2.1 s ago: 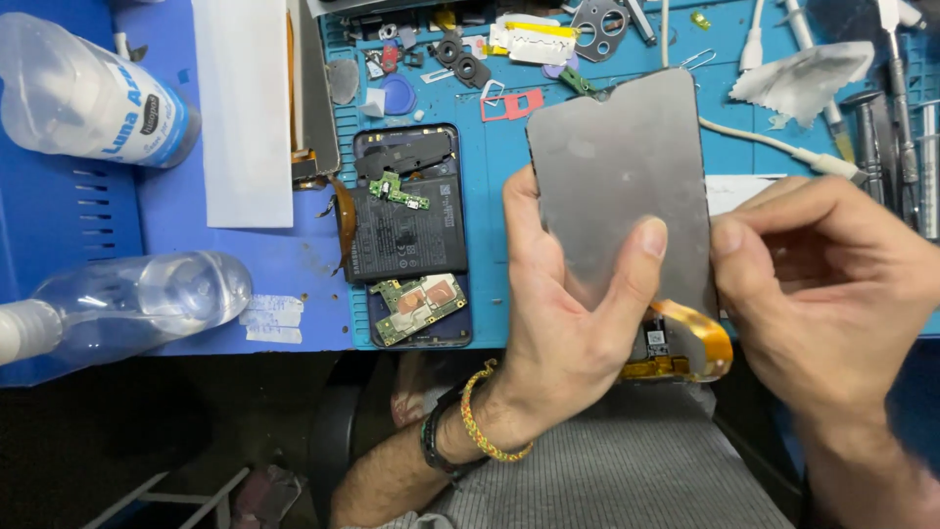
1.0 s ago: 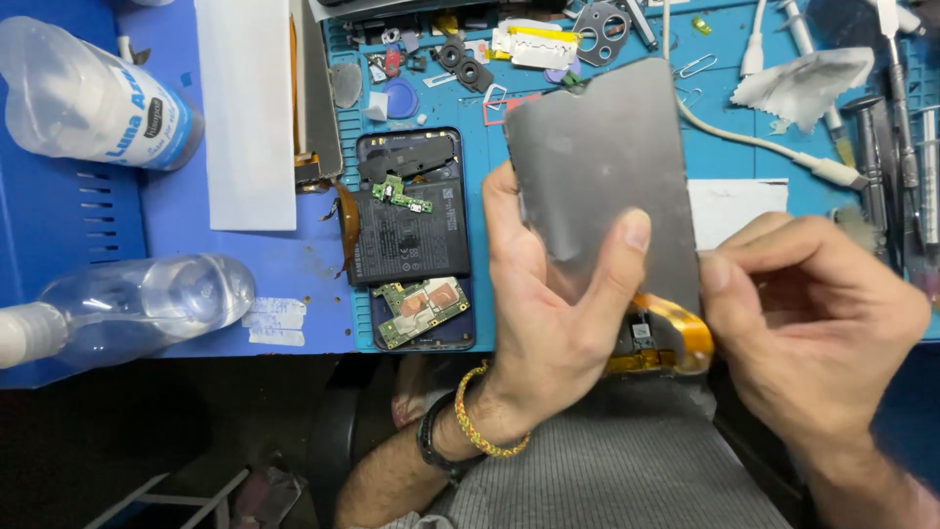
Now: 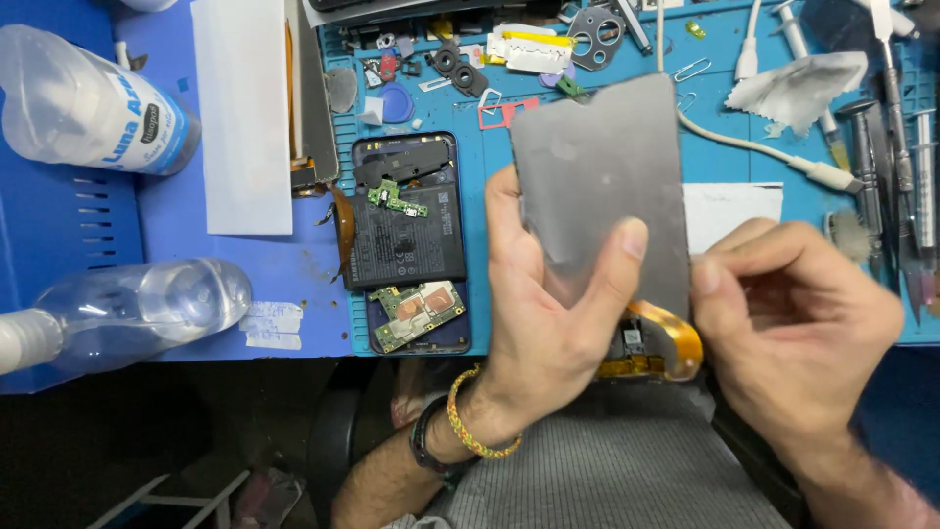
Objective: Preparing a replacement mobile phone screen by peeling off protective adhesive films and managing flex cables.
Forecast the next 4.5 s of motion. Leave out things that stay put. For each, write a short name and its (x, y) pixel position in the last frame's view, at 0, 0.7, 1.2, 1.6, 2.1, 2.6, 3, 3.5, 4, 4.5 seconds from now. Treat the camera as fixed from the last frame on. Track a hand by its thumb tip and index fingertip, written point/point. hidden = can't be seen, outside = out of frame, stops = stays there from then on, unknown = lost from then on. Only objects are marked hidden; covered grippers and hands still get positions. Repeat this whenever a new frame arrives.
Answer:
grey phone screen with orange flex cable: (607, 229) (609, 223) (622, 235) (613, 233) (617, 240) (596, 232) (607, 240) (627, 245) (639, 248) (644, 250)
left hand: (632, 235)/(566, 175) (630, 226)/(573, 167) (651, 243)/(591, 180) (641, 239)/(578, 171) (648, 248)/(585, 179) (611, 232)/(559, 164) (634, 249)/(571, 177) (654, 253)/(593, 183) (668, 257)/(603, 186) (672, 260)/(607, 185)
right hand: (698, 257)/(714, 284) (737, 227)/(713, 227) (713, 214)/(721, 225) (706, 230)/(714, 248) (711, 235)/(718, 256) (702, 286)/(702, 294) (694, 257)/(704, 262) (719, 220)/(731, 242) (735, 195)/(749, 223) (743, 181)/(758, 210)

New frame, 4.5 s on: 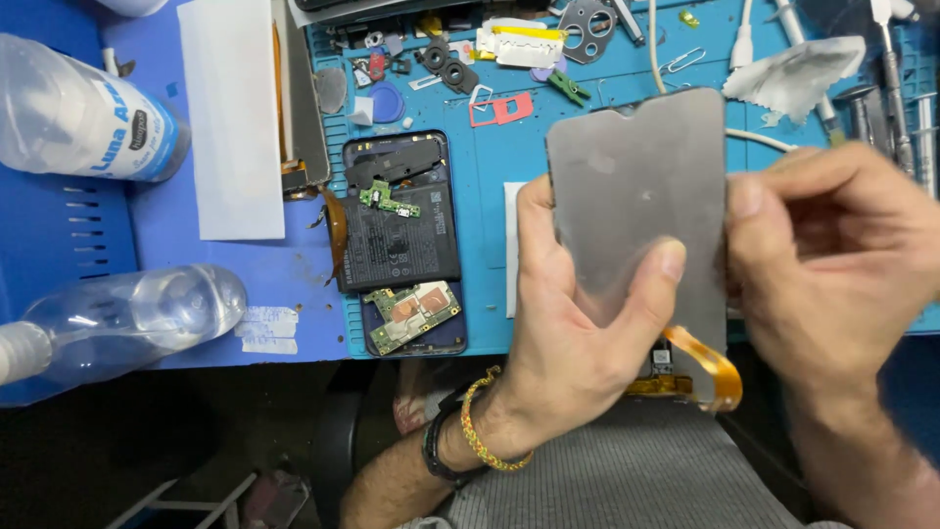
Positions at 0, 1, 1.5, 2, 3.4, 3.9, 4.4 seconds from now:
grey phone screen with orange flex cable: (642, 247) (625, 236) (628, 276) (626, 277) (641, 302) stops
left hand: (670, 257)/(604, 183) (611, 236)/(585, 168) (651, 223)/(606, 160) (656, 221)/(606, 184) (675, 255)/(643, 215) (684, 262)/(647, 222) (683, 264)/(655, 214)
right hand: (742, 175)/(758, 204) (899, 144)/(799, 139) (704, 285)/(705, 298) (708, 283)/(714, 301) (731, 210)/(750, 235) (737, 212)/(751, 227) (740, 208)/(752, 227)

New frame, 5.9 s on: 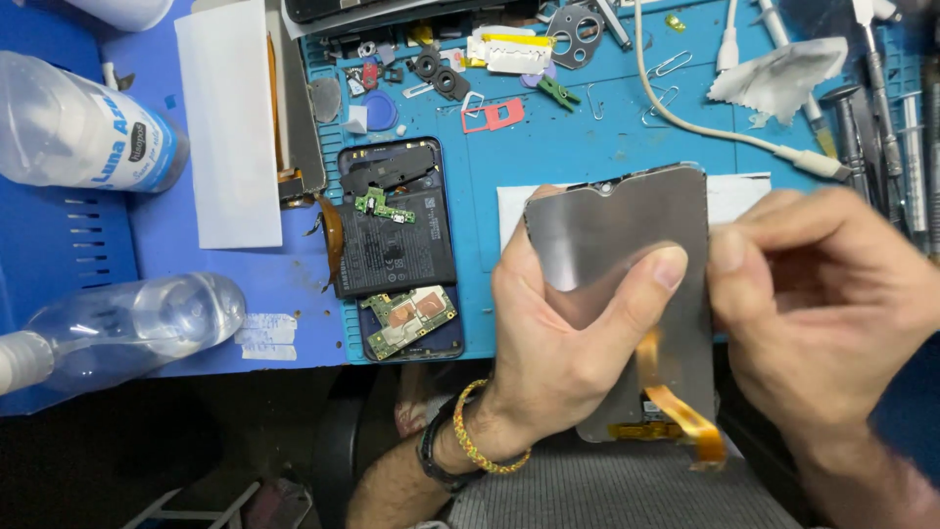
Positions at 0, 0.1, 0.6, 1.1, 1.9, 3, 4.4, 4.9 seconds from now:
grey phone screen with orange flex cable: (633, 304) (605, 285) (610, 289) (591, 293) (622, 305) (607, 301) (621, 314) (609, 298)
left hand: (668, 261)/(635, 218) (635, 237)/(596, 208) (637, 239)/(608, 199) (616, 220)/(591, 185) (660, 236)/(643, 184) (643, 246)/(615, 209) (666, 269)/(635, 217) (644, 248)/(609, 221)
right hand: (721, 229)/(740, 254) (683, 280)/(695, 296) (684, 261)/(699, 282) (671, 262)/(675, 277) (695, 195)/(695, 208) (690, 223)/(696, 249) (714, 206)/(723, 230) (694, 228)/(702, 255)

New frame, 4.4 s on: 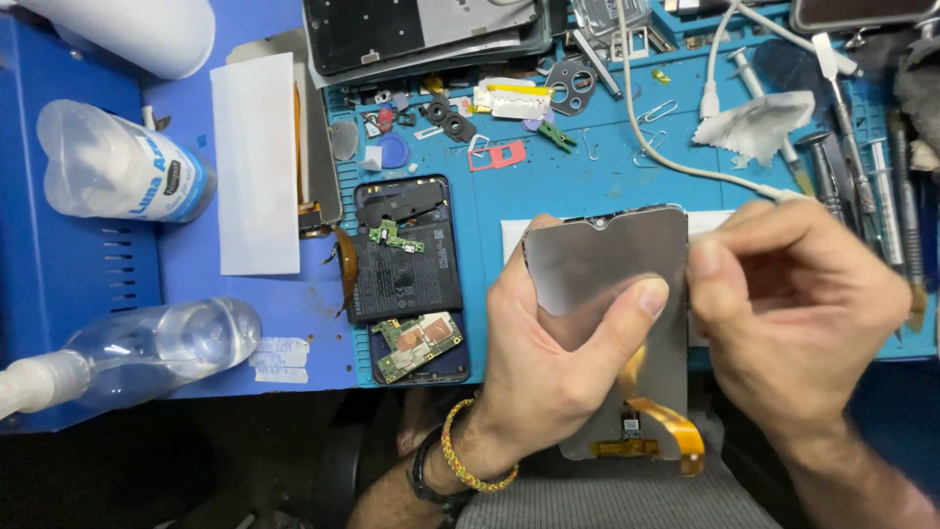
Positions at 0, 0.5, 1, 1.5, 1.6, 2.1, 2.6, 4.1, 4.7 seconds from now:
grey phone screen with orange flex cable: (615, 335) (604, 320) (605, 330) (609, 334) (626, 346) (627, 344) (621, 336) (591, 319) (616, 326)
left hand: (655, 292)/(626, 244) (635, 273)/(603, 248) (640, 289)/(605, 255) (645, 292)/(617, 256) (661, 301)/(643, 250) (661, 298)/(636, 257) (656, 291)/(632, 254) (621, 270)/(593, 238) (641, 276)/(622, 247)
right hand: (699, 235)/(709, 257) (682, 255)/(691, 280) (682, 248)/(691, 270) (691, 253)/(699, 275) (713, 225)/(729, 257) (708, 206)/(726, 238) (704, 220)/(716, 244) (664, 270)/(678, 287) (687, 239)/(704, 270)

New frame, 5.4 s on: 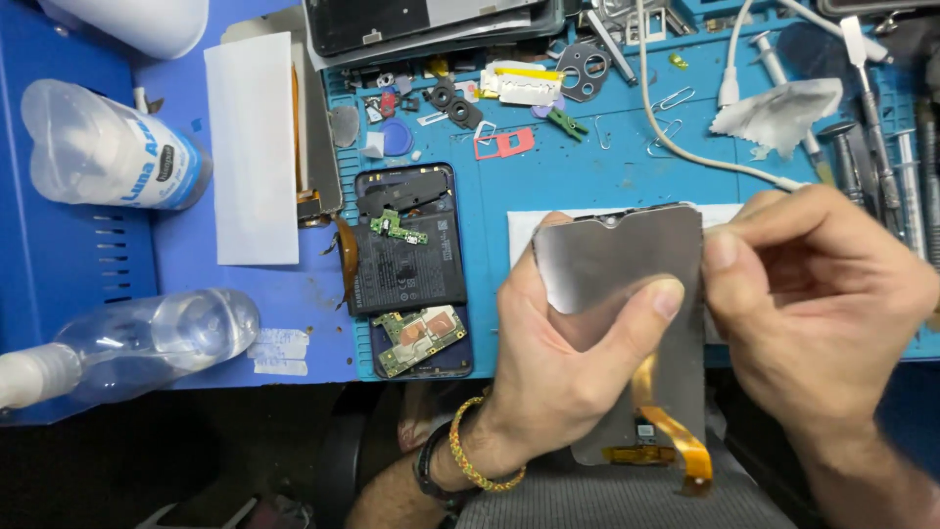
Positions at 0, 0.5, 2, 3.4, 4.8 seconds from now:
grey phone screen with orange flex cable: (627, 335) (628, 329) (622, 316) (631, 338) (618, 339)
left hand: (665, 292)/(635, 246) (665, 283)/(645, 236) (655, 268)/(624, 231) (669, 301)/(646, 249) (661, 305)/(623, 259)
right hand: (713, 225)/(724, 255) (706, 235)/(720, 263) (699, 282)/(697, 289) (718, 246)/(723, 273) (709, 257)/(716, 279)

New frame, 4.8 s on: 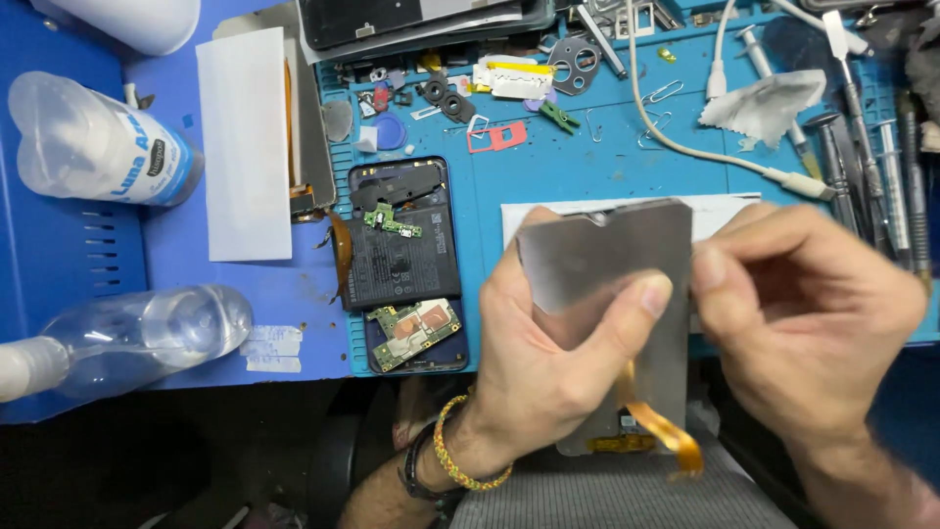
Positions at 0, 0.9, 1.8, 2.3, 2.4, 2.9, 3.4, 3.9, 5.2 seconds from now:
grey phone screen with orange flex cable: (614, 328) (567, 279) (515, 234) (547, 219) (541, 213) (628, 253) (672, 388) (654, 372) (637, 380)
left hand: (656, 291)/(617, 247) (585, 221)/(563, 192) (495, 179)/(470, 146) (491, 188)/(455, 138) (485, 182)/(445, 131) (455, 320)/(449, 216) (665, 326)/(659, 330) (651, 324)/(652, 308) (662, 344)/(642, 330)
right hand: (702, 245)/(709, 267) (653, 277)/(662, 290) (657, 341)/(656, 346) (734, 284)/(708, 285) (740, 280)/(700, 283) (836, 203)/(805, 201) (695, 283)/(694, 299) (715, 263)/(689, 266) (698, 257)/(695, 274)

